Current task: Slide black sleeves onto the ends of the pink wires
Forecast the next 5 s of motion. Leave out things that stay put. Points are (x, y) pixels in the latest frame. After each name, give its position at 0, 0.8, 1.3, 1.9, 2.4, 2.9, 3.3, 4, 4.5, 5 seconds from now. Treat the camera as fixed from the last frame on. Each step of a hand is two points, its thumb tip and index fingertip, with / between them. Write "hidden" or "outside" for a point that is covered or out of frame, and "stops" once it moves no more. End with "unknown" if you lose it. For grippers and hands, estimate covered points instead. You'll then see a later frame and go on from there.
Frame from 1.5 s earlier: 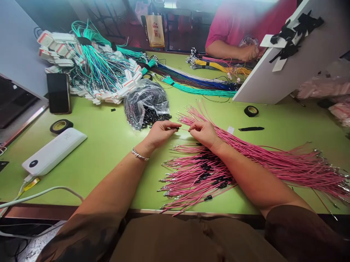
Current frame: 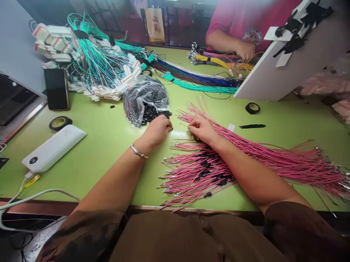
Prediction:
bunch of pink wires: (235, 140) (236, 140) (239, 141) (224, 133) (224, 132) (228, 140) (244, 143) (238, 141) stops
small black sleeve: (172, 129) (180, 128) (184, 131) (198, 140) (198, 140) hidden hidden hidden hidden hidden
left hand: (169, 128)/(171, 130) (180, 128)/(179, 128) (187, 131)/(184, 130) (190, 140)/(194, 137) (187, 140)/(188, 143) (185, 148)/(186, 154) (188, 149)/(192, 155) (186, 148)/(188, 151) (166, 119)/(165, 118) (178, 125)/(180, 126)
right hand: (188, 128)/(188, 130) (188, 130)/(188, 133) (191, 135)/(191, 137) (206, 115)/(210, 120) (201, 122)/(202, 126) (191, 126)/(193, 125) (205, 127)/(206, 128) (200, 125)/(204, 129) (193, 126)/(200, 129) (192, 128)/(196, 130)

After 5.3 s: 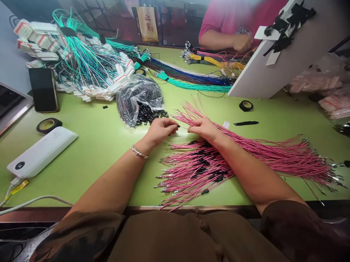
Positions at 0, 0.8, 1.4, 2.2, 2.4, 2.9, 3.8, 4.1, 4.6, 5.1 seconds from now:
small black sleeve: (178, 126) (187, 132) (193, 142) (193, 142) (193, 142) (193, 142) hidden hidden hidden hidden
small black sleeve: hidden hidden hidden hidden hidden (173, 122) (178, 126) (181, 129) (178, 130) hidden
left hand: (180, 127)/(179, 126) (187, 135)/(187, 134) (181, 143)/(180, 144) (166, 120)/(168, 123) (162, 121)/(166, 117) (174, 124)/(176, 122) (180, 127)/(180, 121) (183, 130)/(183, 123) (180, 127)/(183, 119) (184, 135)/(181, 140)

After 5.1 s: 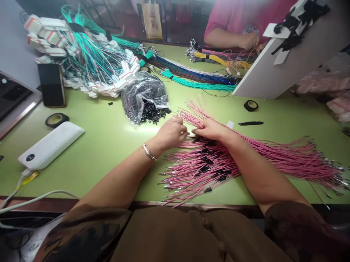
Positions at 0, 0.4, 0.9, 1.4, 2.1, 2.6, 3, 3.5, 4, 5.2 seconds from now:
small black sleeve: hidden hidden hidden (164, 113) (174, 118) (176, 120) (184, 128) (196, 138) (193, 135) hidden
left hand: (188, 133)/(184, 138) (174, 134)/(174, 138) (157, 118)/(160, 119) (164, 115)/(164, 115) (175, 119)/(173, 117) (179, 119)/(174, 120) (186, 129)/(184, 128) (184, 139)/(198, 138) (167, 117)/(167, 117) (187, 127)/(187, 126)
right hand: (192, 132)/(202, 134) (188, 129)/(191, 130) (188, 126)/(191, 130) (188, 127)/(190, 130) (188, 125)/(192, 129) (189, 127)/(190, 130) (186, 129)/(191, 134) (193, 117)/(193, 122) (189, 122)/(190, 123) (189, 131)/(191, 133)

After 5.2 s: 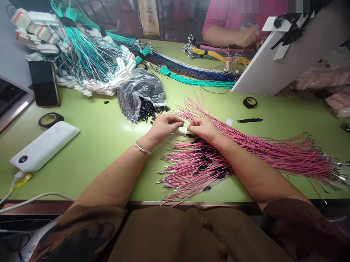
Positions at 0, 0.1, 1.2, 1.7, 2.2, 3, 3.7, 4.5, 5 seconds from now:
small black sleeve: hidden hidden hidden hidden hidden (177, 122) (189, 129) (189, 135) (189, 135)
left hand: (185, 125)/(185, 124) (187, 127)/(187, 126) (188, 130)/(185, 129) (183, 137)/(189, 140) (155, 121)/(156, 124) (179, 118)/(174, 119) (188, 130)/(188, 130) (150, 124)/(153, 126) (168, 118)/(172, 115)
right hand: (187, 129)/(190, 131) (186, 129)/(190, 132) (187, 130)/(187, 132) (189, 124)/(189, 124) (189, 127)/(192, 128) (185, 128)/(186, 133) (187, 120)/(188, 127) (189, 120)/(191, 120) (191, 125)/(193, 127)

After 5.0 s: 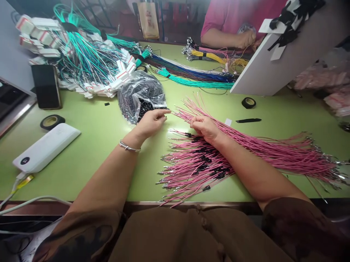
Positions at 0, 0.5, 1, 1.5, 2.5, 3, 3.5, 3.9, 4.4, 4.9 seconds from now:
small black sleeve: hidden hidden hidden hidden (153, 116) (166, 121) (169, 121) (171, 116) (179, 121) (183, 129)
left hand: (167, 119)/(171, 116) (178, 117)/(175, 116) (177, 117)/(174, 116) (182, 121)/(179, 115) (156, 113)/(159, 114) (161, 121)/(163, 122) (167, 121)/(170, 125) (171, 119)/(175, 115) (180, 122)/(177, 121) (186, 130)/(185, 128)
right hand: (190, 126)/(193, 127) (188, 128)/(191, 130) (188, 130)/(190, 132) (188, 128)/(189, 130) (190, 124)/(186, 123) (187, 127)/(189, 127) (188, 127)/(189, 128) (189, 128)/(190, 129) (189, 128)/(191, 130) (188, 130)/(189, 132)

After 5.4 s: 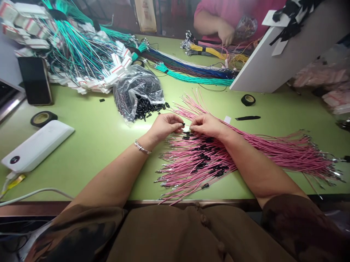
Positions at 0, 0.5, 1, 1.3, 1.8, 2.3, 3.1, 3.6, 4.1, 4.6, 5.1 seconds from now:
bunch of pink wires: (233, 132) (235, 133) (234, 133) (232, 132) (232, 132) (232, 132) (232, 132) (232, 132) (234, 134) (237, 133) (243, 136)
small black sleeve: hidden hidden hidden (160, 115) (167, 116) (167, 110) (174, 114) (180, 121) (192, 131) stops
left hand: (186, 126)/(183, 124) (185, 126)/(187, 124) (178, 120)/(179, 120) (158, 111)/(160, 113) (163, 117)/(168, 117) (168, 110)/(167, 105) (177, 116)/(174, 111) (178, 120)/(179, 103) (165, 125)/(174, 124) (178, 122)/(184, 120) (175, 122)/(177, 124)
right hand: (189, 130)/(191, 131) (187, 130)/(186, 130) (198, 124)/(198, 128) (192, 121)/(193, 124) (189, 121)/(186, 120) (188, 117)/(187, 119) (187, 121)/(185, 123) (181, 124)/(179, 119) (200, 128)/(202, 132) (194, 121)/(193, 123) (196, 125)/(196, 126)

